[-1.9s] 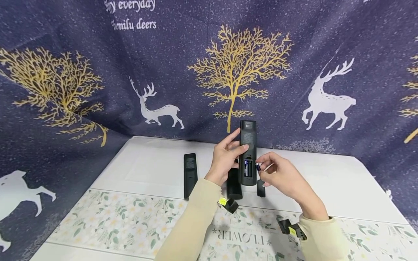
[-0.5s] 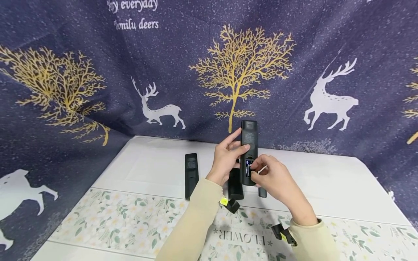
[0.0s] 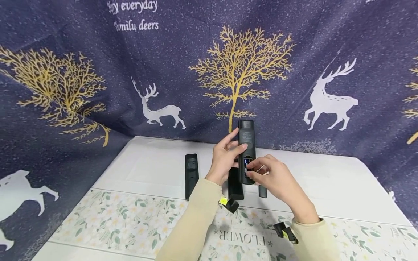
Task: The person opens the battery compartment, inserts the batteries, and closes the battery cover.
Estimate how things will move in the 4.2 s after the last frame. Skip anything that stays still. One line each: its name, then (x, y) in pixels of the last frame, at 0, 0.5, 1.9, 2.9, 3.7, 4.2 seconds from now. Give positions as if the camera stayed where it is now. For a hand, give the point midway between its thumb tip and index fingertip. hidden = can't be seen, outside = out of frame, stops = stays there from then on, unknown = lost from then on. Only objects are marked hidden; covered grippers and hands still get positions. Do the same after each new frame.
right hand: (247, 172) (250, 171) (258, 155) (264, 163) (265, 173) (264, 178)

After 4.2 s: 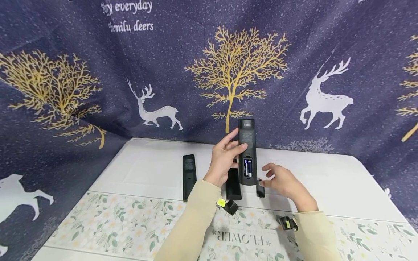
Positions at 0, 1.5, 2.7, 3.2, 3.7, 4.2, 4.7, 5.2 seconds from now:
black battery cover: (260, 188) (261, 190) (262, 186) (261, 177) (262, 170) (264, 164) (263, 162) (260, 162)
right hand: (261, 178) (261, 189) (259, 182) (258, 172) (261, 164) (264, 157) (264, 156) (259, 154)

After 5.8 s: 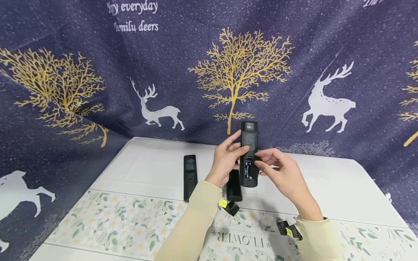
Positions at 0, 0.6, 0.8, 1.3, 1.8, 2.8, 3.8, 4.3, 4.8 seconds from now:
large black remote control: (249, 154) (249, 154) (249, 154) (248, 154) (249, 154) (251, 155) (254, 157) (259, 161) (265, 167)
black battery cover: (255, 167) (250, 170) (249, 170) (248, 171) (248, 169) (250, 170) (253, 173) (258, 176) (264, 182)
left hand: (244, 138) (244, 138) (244, 138) (244, 138) (244, 138) (247, 139) (249, 141) (253, 145) (259, 152)
right hand: (255, 159) (251, 162) (251, 163) (251, 163) (253, 158) (256, 151) (259, 153) (264, 154) (269, 160)

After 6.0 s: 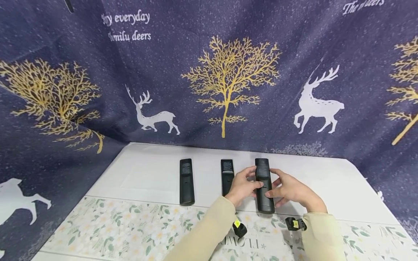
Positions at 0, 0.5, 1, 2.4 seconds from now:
left hand: (260, 176) (265, 182) (266, 183) unknown

